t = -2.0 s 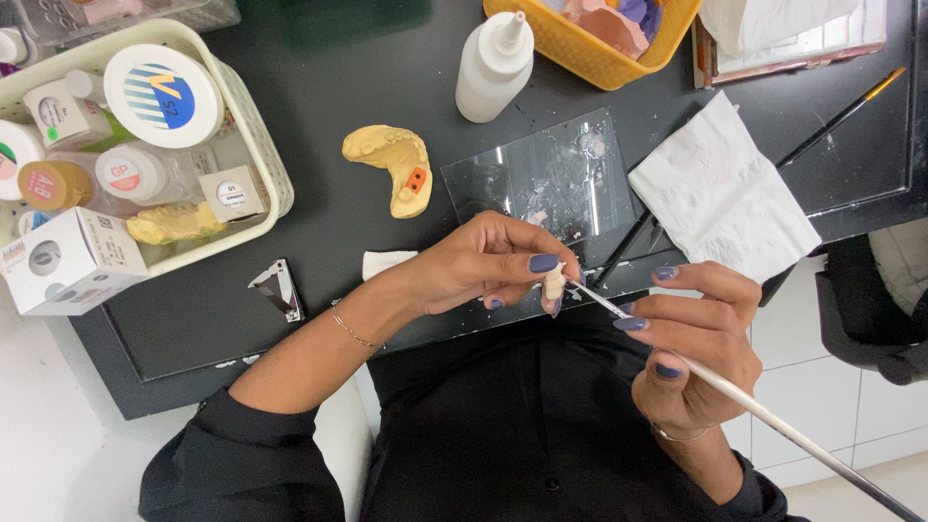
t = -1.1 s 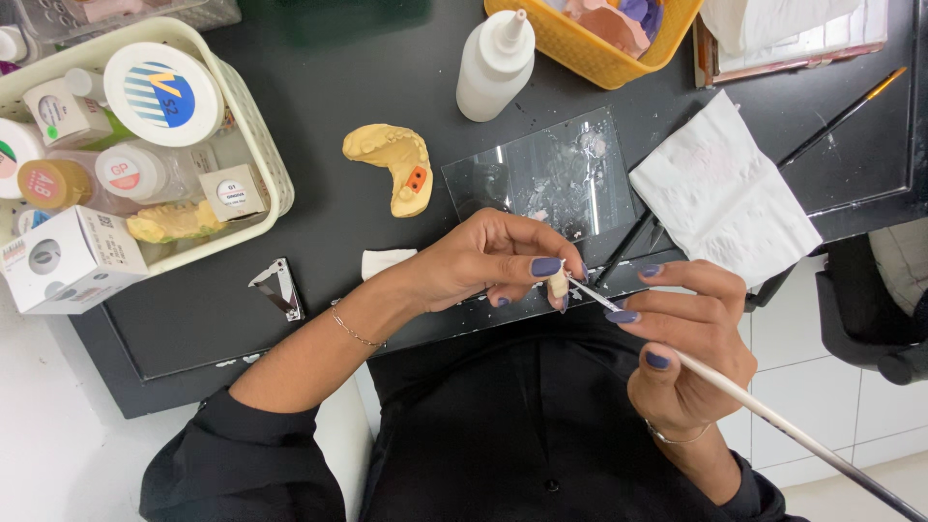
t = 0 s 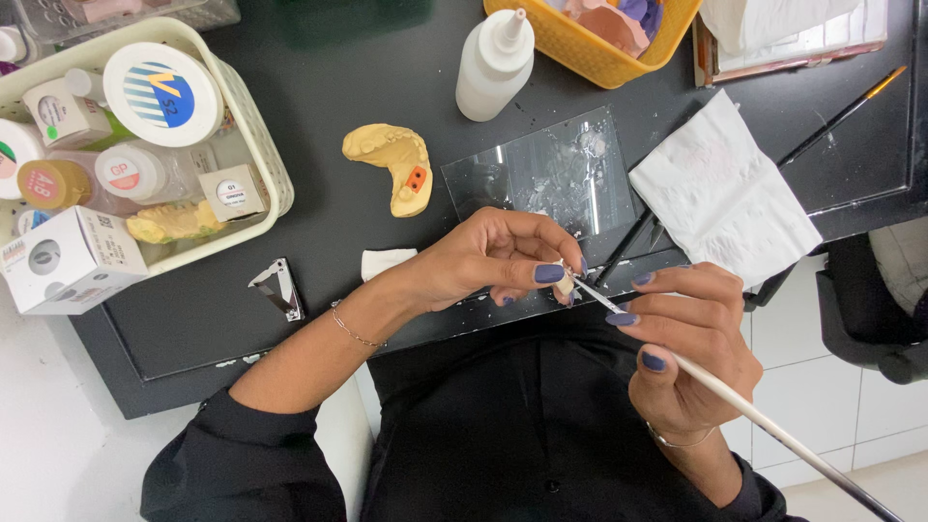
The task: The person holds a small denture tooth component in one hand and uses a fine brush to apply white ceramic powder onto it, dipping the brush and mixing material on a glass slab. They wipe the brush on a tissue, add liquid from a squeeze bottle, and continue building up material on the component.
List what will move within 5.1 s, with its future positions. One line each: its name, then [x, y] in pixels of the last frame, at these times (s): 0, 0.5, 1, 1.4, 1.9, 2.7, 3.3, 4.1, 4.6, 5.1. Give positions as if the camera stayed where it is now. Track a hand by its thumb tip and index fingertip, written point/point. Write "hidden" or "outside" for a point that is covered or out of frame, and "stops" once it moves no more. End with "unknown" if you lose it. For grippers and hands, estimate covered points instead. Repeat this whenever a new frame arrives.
left hand: [552, 276]/[575, 271] [553, 270]/[574, 270] [551, 261]/[579, 267] [544, 257]/[574, 267] [540, 257]/[570, 269] [542, 254]/[573, 269] [550, 270]/[572, 272] [549, 284]/[575, 271] [551, 273]/[578, 272] [551, 276]/[577, 269]
right hand: [647, 348]/[633, 323] [664, 341]/[648, 319] [658, 347]/[643, 322] [653, 351]/[638, 329] [657, 351]/[640, 327] [666, 359]/[647, 333] [672, 361]/[651, 332] [662, 358]/[644, 331] [670, 363]/[651, 330] [672, 351]/[651, 322]

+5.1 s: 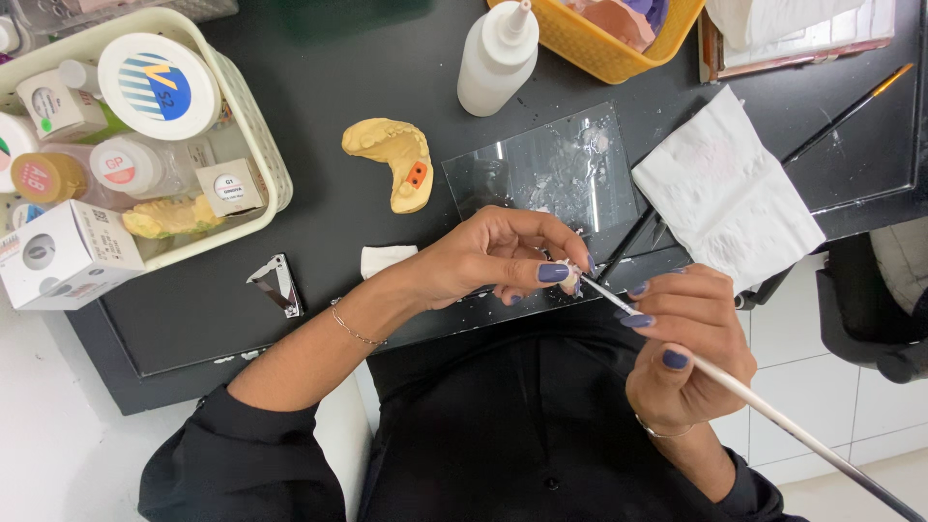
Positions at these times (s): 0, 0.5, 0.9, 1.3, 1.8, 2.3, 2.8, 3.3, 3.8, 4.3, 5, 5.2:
long slim white-silver brush tool: [748, 394] [747, 402] [737, 407] [747, 395] [762, 379] [763, 385] [754, 398] stops
left hand: [553, 274]/[578, 267] [554, 276]/[580, 269] [553, 276]/[579, 266] [555, 272]/[586, 250] [554, 259]/[573, 257] [557, 276]/[586, 266] stops
right hand: [674, 350]/[652, 321] [673, 359]/[650, 329] [656, 355]/[637, 328] [674, 349]/[657, 317] [693, 338]/[670, 314] [693, 350]/[673, 318] [677, 352]/[658, 326] [675, 350]/[655, 321] [682, 356]/[662, 327] [667, 345]/[650, 321] [683, 359]/[657, 331] [683, 355]/[657, 332]

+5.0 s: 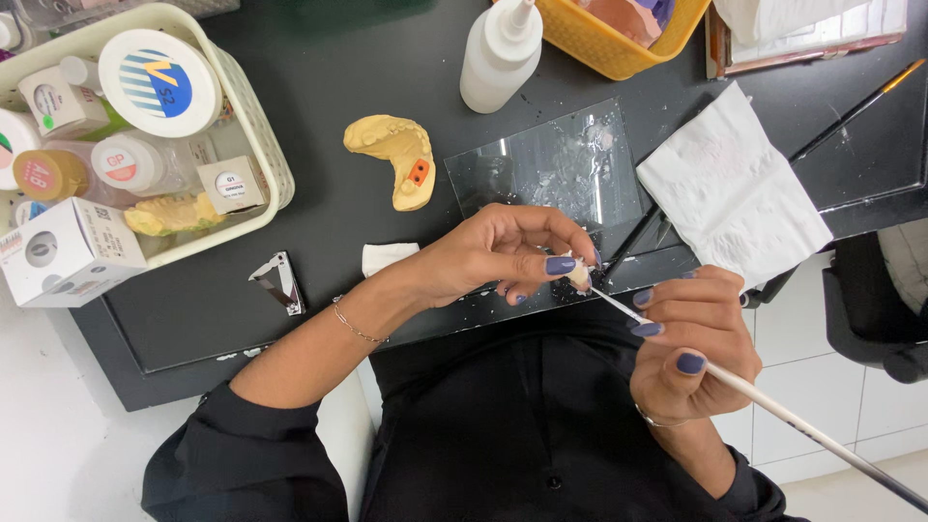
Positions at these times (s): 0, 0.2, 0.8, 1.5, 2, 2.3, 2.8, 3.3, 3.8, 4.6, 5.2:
small ceramic denture tooth piece: [580, 274] [581, 273] [581, 274] [580, 276] [579, 277] [579, 277] [577, 274] [577, 267] [557, 273] [549, 248] [522, 196]
long slim white-silver brush tool: [760, 397] [756, 395] [763, 394] [761, 396] [743, 402] [744, 394] [738, 387] [774, 354] [713, 247] [631, 182] [631, 182]
left hand: [561, 268]/[589, 262] [562, 271]/[590, 262] [562, 271]/[589, 263] [563, 272]/[591, 264] [558, 273]/[588, 263] [563, 270]/[590, 262] [559, 264]/[591, 260] [555, 261]/[586, 254] [538, 277]/[559, 263] [539, 259]/[549, 246] [524, 209]/[519, 189]
right hand: [687, 359]/[661, 330] [687, 354]/[661, 331] [690, 352]/[663, 325] [688, 358]/[662, 325] [669, 357]/[651, 328] [671, 350]/[655, 316] [669, 344]/[654, 314] [758, 333]/[745, 301] [690, 203]/[693, 193] [656, 187]/[654, 150] [632, 204]/[634, 182]

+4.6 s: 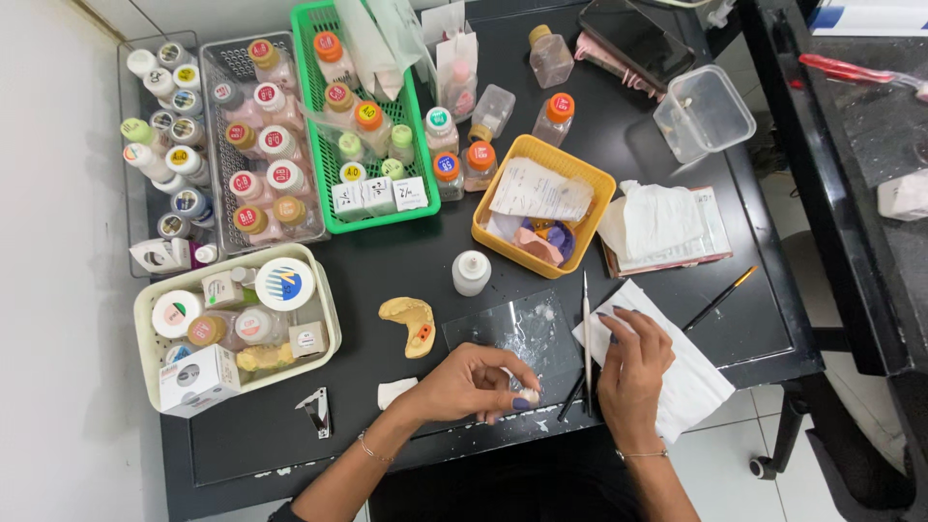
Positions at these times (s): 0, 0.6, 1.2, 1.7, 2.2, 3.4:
small ceramic denture tooth piece: [529, 396] [506, 352] [504, 348] [507, 353] [503, 353] [488, 347]
long slim white-silver brush tool: [587, 342] [587, 342] [583, 342] [611, 338] [606, 358] [581, 339]
left hand: [521, 405]/[530, 395] [509, 363]/[504, 347] [507, 358]/[502, 342] [509, 362]/[506, 346] [503, 366]/[500, 346] [493, 356]/[487, 337]
right hand: [615, 347]/[606, 319] [597, 360]/[594, 343] [577, 353]/[581, 320] [605, 360]/[594, 339] [592, 366]/[592, 359] [606, 359]/[596, 335]

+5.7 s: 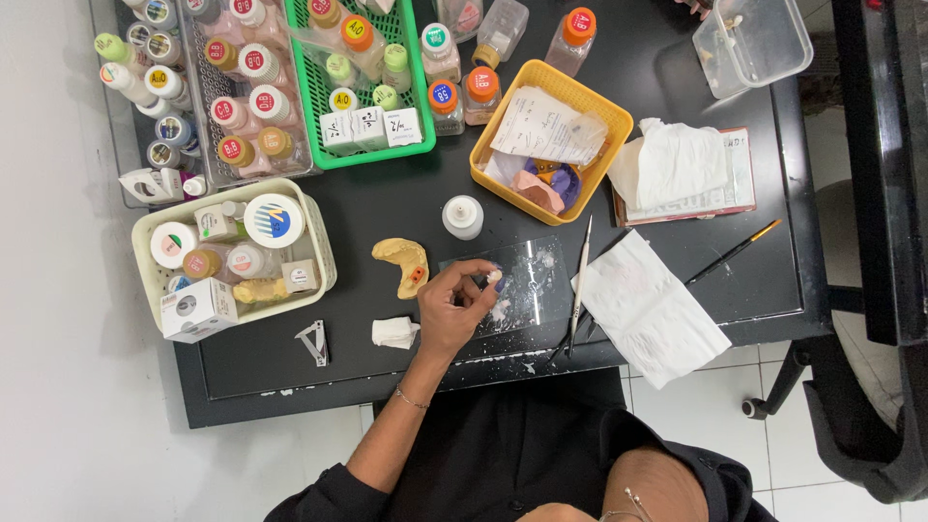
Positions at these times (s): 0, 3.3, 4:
small ceramic denture tooth piece: [493, 276] [502, 236] [485, 266]
left hand: [496, 284]/[493, 268] [505, 242]/[498, 230] [487, 272]/[481, 261]

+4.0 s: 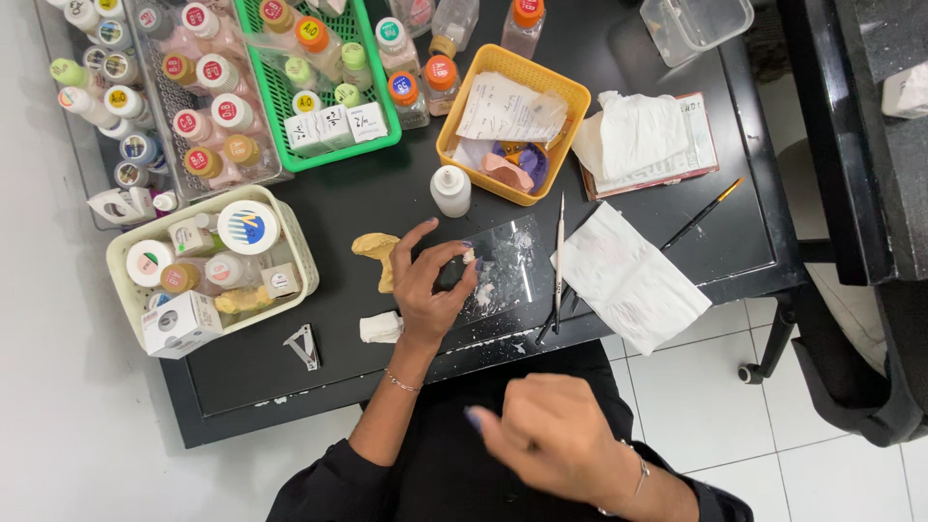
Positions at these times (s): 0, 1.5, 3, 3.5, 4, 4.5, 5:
small ceramic denture tooth piece: [468, 255] hidden [432, 236] [435, 236] stops
yellow dental arch cast: [380, 251] [474, 221] [505, 111] stops
flat orange case with white tissue: [647, 145] [647, 145] [641, 150] [659, 130] [747, 138] [772, 258] [750, 234]
left hand: [471, 261]/[464, 251] [474, 259]/[458, 241] [439, 239]/[426, 229] [441, 239]/[430, 226] [442, 244]/[429, 233] stops
right hand: [477, 419]/[532, 439] [475, 280]/[472, 180] [626, 203]/[585, 107] [644, 186]/[616, 78] [738, 142]/[739, 76] [840, 241]/[797, 219] [780, 298]/[769, 239]

